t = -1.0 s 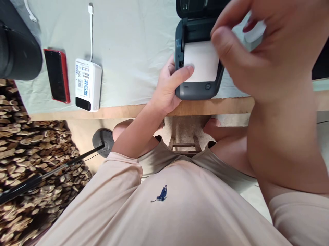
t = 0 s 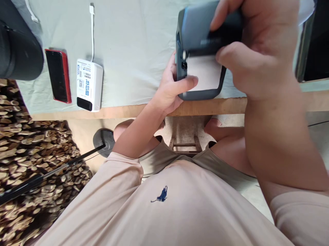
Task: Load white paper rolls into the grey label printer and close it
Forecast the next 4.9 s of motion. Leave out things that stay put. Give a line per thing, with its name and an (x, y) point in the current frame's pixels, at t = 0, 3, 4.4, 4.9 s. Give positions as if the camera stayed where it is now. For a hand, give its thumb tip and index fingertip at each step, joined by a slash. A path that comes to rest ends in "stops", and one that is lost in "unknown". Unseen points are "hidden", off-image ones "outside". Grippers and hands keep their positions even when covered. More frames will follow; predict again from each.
white paper roll with narrow core: hidden (303, 27) (241, 66) (241, 66)
white paper roll with wide core: (305, 10) (305, 10) (280, 19) hidden
right hand: (230, 45)/(210, 28) (312, 16)/outside (263, 23)/outside unknown

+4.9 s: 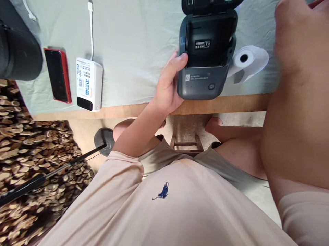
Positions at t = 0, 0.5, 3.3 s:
grey label printer: (206, 58) (197, 57) (206, 61)
left hand: (185, 53)/(201, 48) (171, 54)/(189, 51) (192, 58)/(197, 44)

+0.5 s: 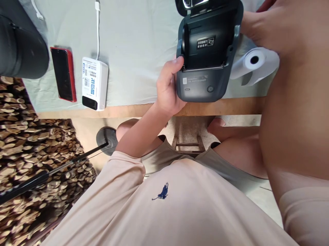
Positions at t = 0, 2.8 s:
grey label printer: (207, 58) (215, 61)
left hand: (179, 54)/(199, 52) (201, 59)/(206, 45)

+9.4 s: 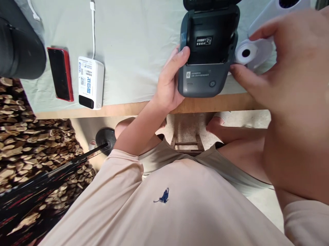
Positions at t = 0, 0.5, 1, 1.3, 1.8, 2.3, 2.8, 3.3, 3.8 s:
white paper roll with narrow core: (250, 54) (240, 43) (226, 27) (227, 36) (212, 48) (203, 49) (210, 60) (210, 62) (202, 85)
left hand: (189, 46)/(205, 47) (188, 48)/(201, 49) (195, 52)/(201, 44) (195, 54)/(200, 43) (196, 51)/(201, 45) (190, 53)/(196, 47) (200, 71)/(200, 43) (199, 76)/(190, 34) (192, 58)/(196, 42)

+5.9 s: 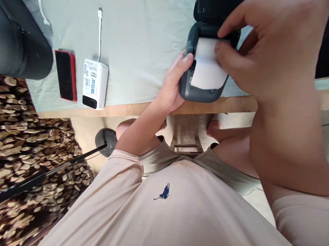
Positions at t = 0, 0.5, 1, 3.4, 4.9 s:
white paper roll with narrow core: (211, 58) (218, 55) (285, 50) (242, 60) (242, 60)
white paper roll with wide core: (281, 13) (281, 13) (281, 13) (223, 33) (208, 67)
left hand: (192, 54)/(205, 51) (193, 59)/(207, 42) (189, 54)/(206, 47) (191, 55)/(202, 46) (199, 77)/(197, 56)
right hand: (228, 48)/(221, 34) (229, 59)/(227, 21) (275, 62)/(291, 26) (226, 52)/(233, 12) (244, 43)/(241, 10)

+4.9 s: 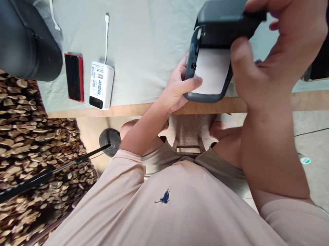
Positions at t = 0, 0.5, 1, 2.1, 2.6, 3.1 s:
grey label printer: (212, 60) (210, 60) (212, 62) (208, 62) (204, 57) (212, 58)
white paper roll with narrow core: (247, 60) (247, 60) (247, 60) (265, 44) (258, 50) (258, 50)
white paper roll with wide core: (212, 67) (204, 86) (204, 86) (198, 90) (196, 84) (207, 82)
left hand: (203, 77)/(202, 57) (196, 61)/(205, 52) (197, 59)/(207, 57) (196, 64)/(204, 63) (194, 54)/(205, 55) (184, 54)/(199, 57)
right hand: (249, 43)/(246, 11) (276, 38)/(249, 27) (279, 50)/(272, 35) (253, 58)/(282, 19) (258, 66)/(290, 12) (234, 75)/(238, 13)

